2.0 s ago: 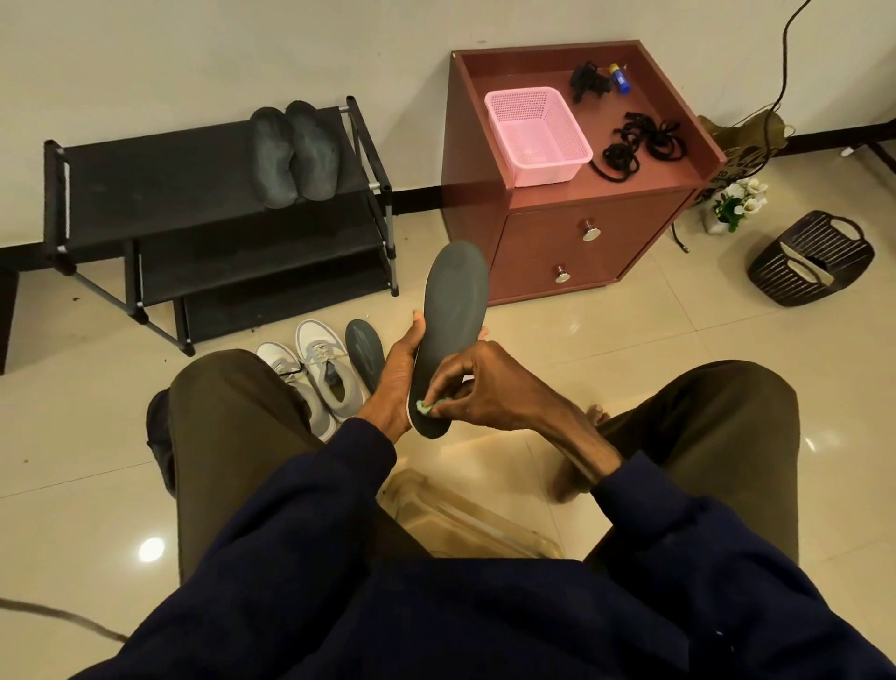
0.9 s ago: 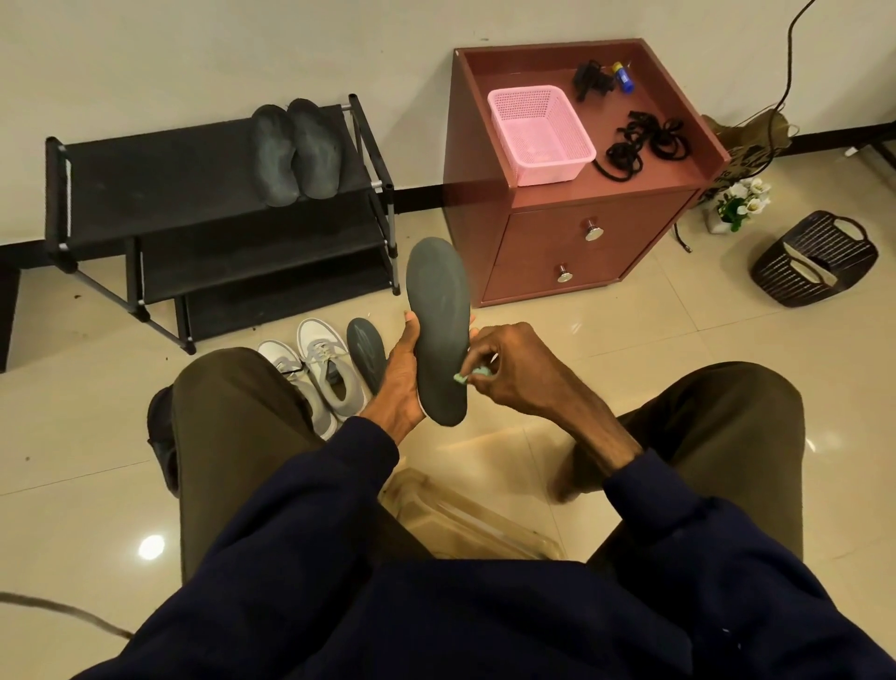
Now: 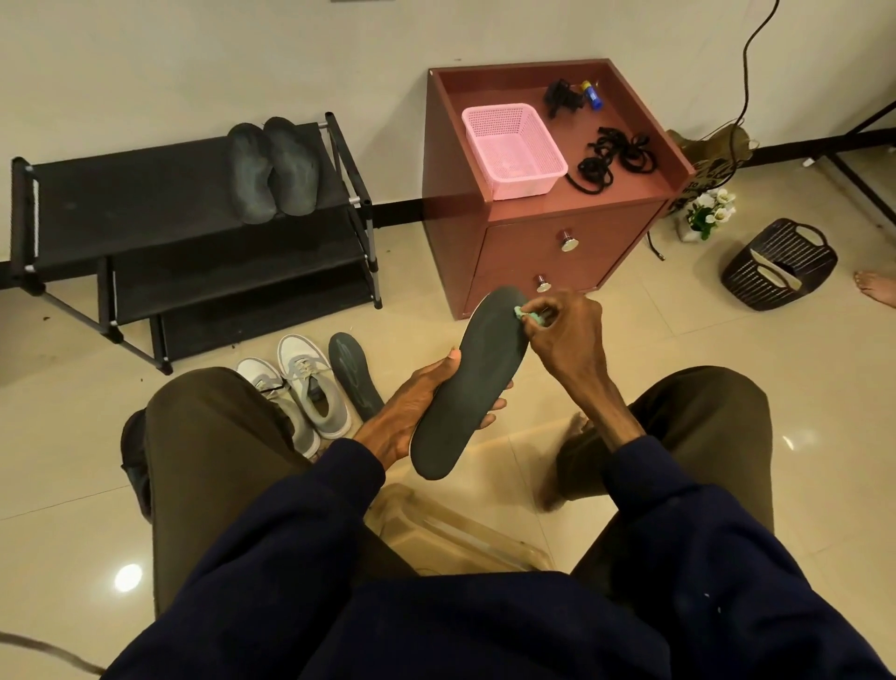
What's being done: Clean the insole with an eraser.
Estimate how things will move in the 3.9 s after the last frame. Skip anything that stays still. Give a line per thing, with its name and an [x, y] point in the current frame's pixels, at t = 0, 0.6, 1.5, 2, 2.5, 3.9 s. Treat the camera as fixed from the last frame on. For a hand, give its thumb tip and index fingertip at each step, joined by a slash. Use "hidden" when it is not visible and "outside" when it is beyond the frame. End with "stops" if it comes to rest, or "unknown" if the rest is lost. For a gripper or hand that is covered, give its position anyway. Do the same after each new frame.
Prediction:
dark insole with white underside: [473, 381] [474, 381] [449, 384] [419, 354] [414, 352] [458, 399]
small green eraser: [524, 314] [533, 303] [464, 338] [415, 437] [428, 410] [497, 332]
left hand: [461, 355]/[491, 371] [468, 366]/[483, 364] [426, 335]/[466, 353] [381, 322]/[443, 333] [377, 319]/[438, 327] [450, 346]/[481, 371]
right hand: [529, 316]/[526, 307] [527, 308]/[529, 298] [465, 341]/[466, 330] [424, 439]/[411, 434] [440, 408]/[427, 400] [504, 333]/[497, 325]

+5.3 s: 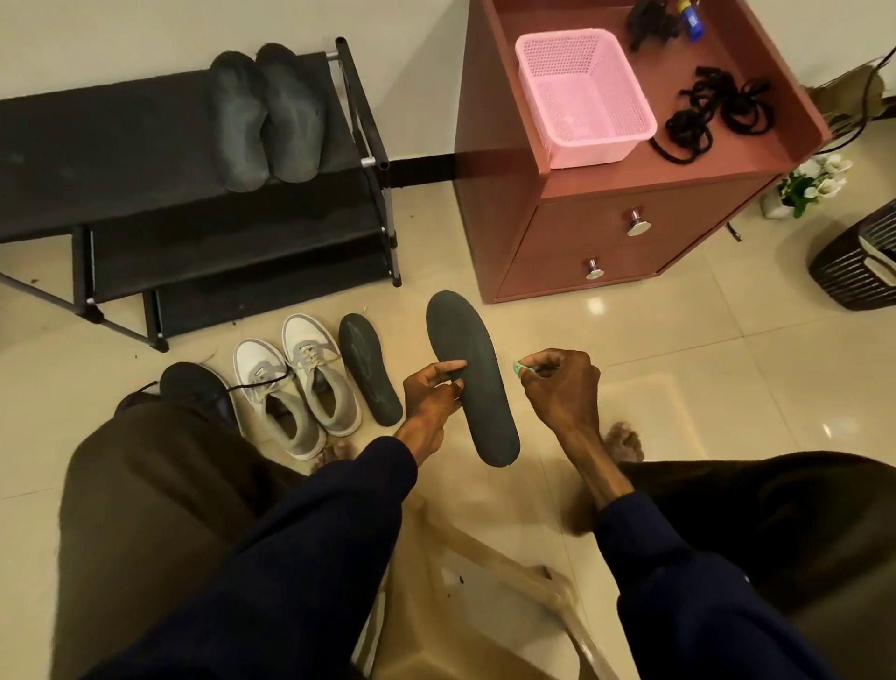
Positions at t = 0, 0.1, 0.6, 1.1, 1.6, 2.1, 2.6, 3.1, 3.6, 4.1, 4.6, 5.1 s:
dark insole with white underside: [476, 377] [472, 327] [456, 299] [436, 395] stops
dark insole with chalky scribbles: [370, 369] [370, 369] [370, 369] [369, 359] [396, 354] [447, 287] [433, 386] [456, 377] [465, 384] [479, 400] [483, 429] [482, 428]
small green eraser: [521, 367] [512, 371] [473, 391] [461, 396] [466, 389] [482, 292] [450, 437] [457, 410] [451, 451] [469, 432] [495, 404] [499, 399]
left hand: [460, 384]/[465, 367] [454, 383]/[461, 366] [449, 382]/[452, 371] [398, 392]/[367, 369] [407, 378]/[397, 367] [423, 269]/[455, 281] [377, 378]/[441, 378] [401, 383]/[456, 393] [419, 383]/[467, 396] [435, 387]/[481, 409] [455, 390]/[494, 415] [452, 392]/[492, 422]
right hand: [523, 368]/[522, 364] [512, 370]/[512, 365] [473, 389]/[475, 388] [462, 395]/[464, 393] [465, 388]/[467, 381] [494, 298]/[489, 280] [469, 426]/[457, 418] [458, 421]/[456, 391] [451, 458]/[442, 438] [477, 430]/[472, 416] [501, 408]/[503, 403] [501, 409]/[504, 405]

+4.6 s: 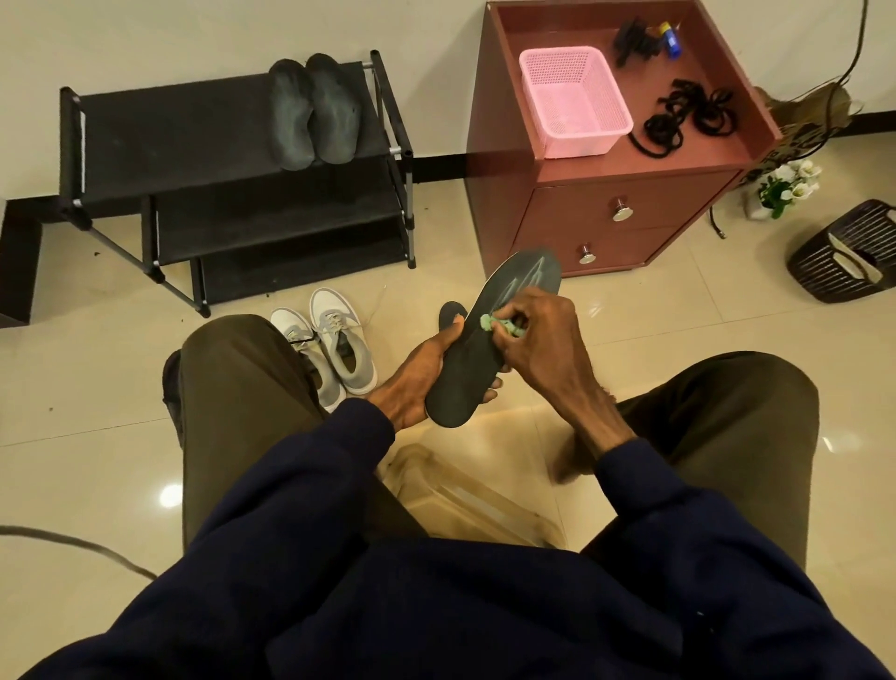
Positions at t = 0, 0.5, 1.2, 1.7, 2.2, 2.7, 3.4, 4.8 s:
dark insole with chalky scribbles: [483, 339] [482, 339] [481, 328] [486, 342] [487, 345] [482, 343] [486, 329] [463, 318]
small green eraser: [493, 322] [496, 321] [481, 339] [502, 315] [507, 317] [499, 320] [458, 362] [436, 399]
left hand: [463, 309]/[493, 339] [460, 312]/[491, 345] [454, 319]/[484, 340] [460, 317]/[491, 348] [461, 320]/[493, 349] [460, 319]/[489, 347] [459, 326]/[484, 350] [430, 314]/[472, 333]
right hand: [497, 326]/[499, 321] [498, 329]/[500, 325] [474, 343]/[475, 330] [494, 327]/[492, 307] [505, 320]/[503, 303] [491, 329]/[490, 313] [451, 367]/[446, 352] [436, 409]/[432, 398]

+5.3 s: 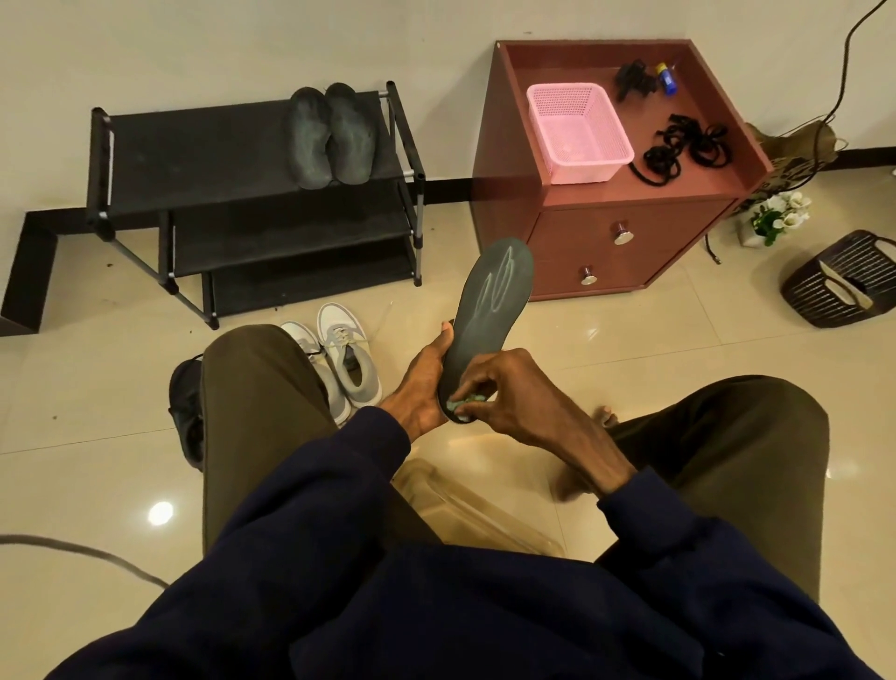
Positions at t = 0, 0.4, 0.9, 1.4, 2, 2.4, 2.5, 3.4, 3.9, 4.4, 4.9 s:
dark insole with chalky scribbles: [482, 331] [481, 331] [484, 330] [492, 337] [496, 348] stops
small green eraser: [458, 407] [455, 407] [470, 396] [466, 383] [496, 345] [472, 369] [506, 337] [466, 392] [476, 394] [495, 378] [491, 354]
left hand: [449, 326]/[481, 344] [449, 326]/[482, 344] [449, 325]/[484, 344] [467, 332]/[495, 353] [478, 336]/[507, 359] [477, 341]/[503, 360] [481, 339]/[508, 361] [474, 343]/[502, 366] [470, 345]/[499, 366] [469, 336]/[497, 357] [480, 337]/[504, 360]
right hand: [465, 404]/[458, 390] [464, 407]/[459, 395] [470, 402]/[462, 390] [465, 380]/[461, 366] [497, 342]/[501, 326] [476, 363]/[482, 359] [503, 337]/[510, 337] [474, 381]/[480, 380] [480, 398]/[478, 391] [501, 373]/[501, 369] [491, 355]/[493, 347]

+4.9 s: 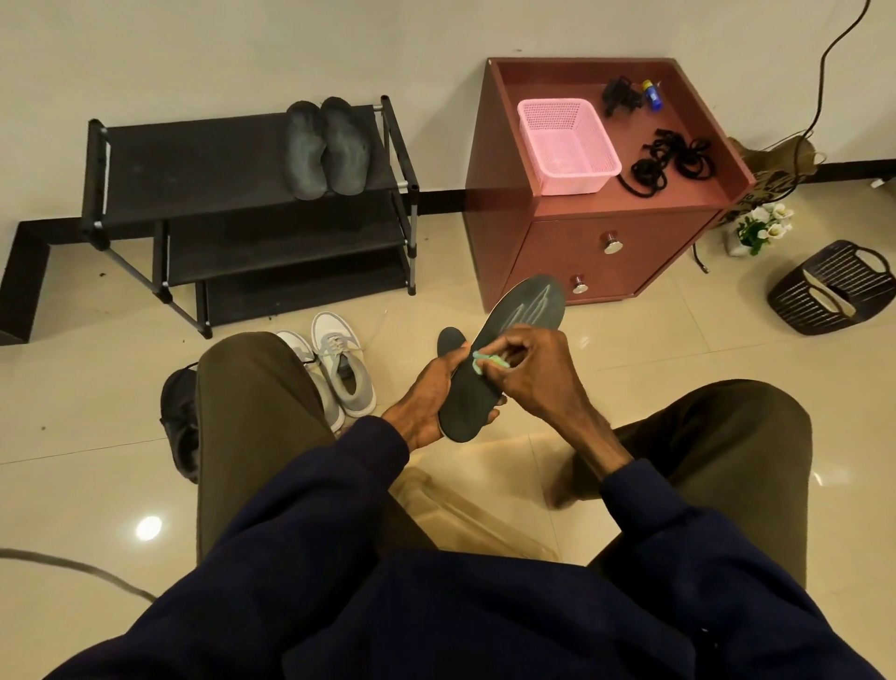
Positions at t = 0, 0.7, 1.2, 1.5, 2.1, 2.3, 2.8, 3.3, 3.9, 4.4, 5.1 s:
dark insole with chalky scribbles: [491, 358] [492, 374] [492, 374] [491, 361] [488, 362] [489, 376] [486, 373] [474, 372] [481, 387] [481, 388] [489, 399]
small green eraser: [484, 360] [512, 347] [513, 350] [495, 362] [512, 361] [509, 363] [506, 353] [457, 399] [475, 384] [485, 374] [535, 337]
left hand: [474, 344]/[498, 367] [478, 351]/[503, 375] [477, 350]/[503, 376] [477, 347]/[504, 371] [472, 348]/[503, 371] [475, 357]/[509, 368] [472, 347]/[507, 362] [452, 337]/[490, 355] [469, 342]/[501, 364] [476, 343]/[502, 371] [484, 350]/[518, 381]
right hand: [484, 361]/[486, 353] [504, 349]/[507, 347] [509, 350]/[511, 347] [505, 360]/[507, 359] [514, 362]/[515, 361] [504, 376]/[500, 371] [507, 353]/[507, 342] [456, 401]/[450, 390] [473, 379]/[468, 371] [480, 375]/[476, 367] [527, 339]/[528, 332]

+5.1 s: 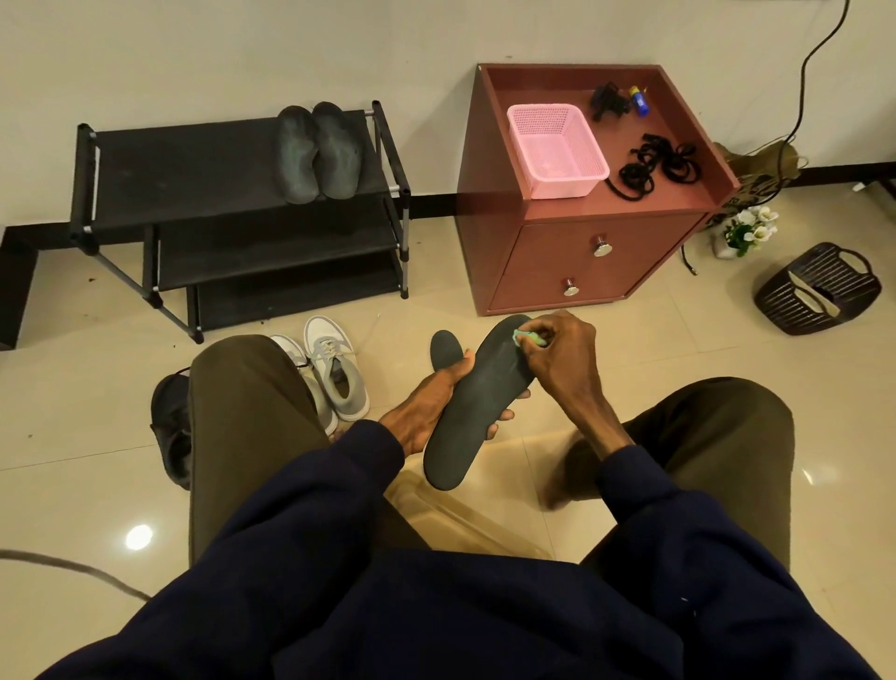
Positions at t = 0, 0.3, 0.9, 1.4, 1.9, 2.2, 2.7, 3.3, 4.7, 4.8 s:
dark insole with chalky scribbles: [480, 400] [476, 399] [479, 400] [476, 400] [474, 396] [471, 390] [475, 396] [470, 385] [474, 396] [480, 400]
small green eraser: [525, 338] [493, 364] [524, 341] [524, 344] [523, 353] [499, 363] [523, 356] [499, 360] [500, 337] [518, 330]
left hand: [475, 351]/[509, 381] [474, 350]/[501, 381] [474, 353]/[508, 383] [471, 350]/[504, 378] [467, 346]/[500, 375] [470, 344]/[496, 376] [468, 346]/[498, 378] [460, 340]/[487, 371] [477, 350]/[508, 378] [478, 350]/[513, 380]
right hand: [517, 340]/[518, 333] [490, 361]/[490, 353] [519, 341]/[519, 334] [517, 346]/[518, 336] [519, 351]/[521, 343] [504, 361]/[502, 355] [518, 356]/[519, 350] [490, 364]/[498, 354] [498, 337]/[499, 327] [513, 328]/[517, 320]

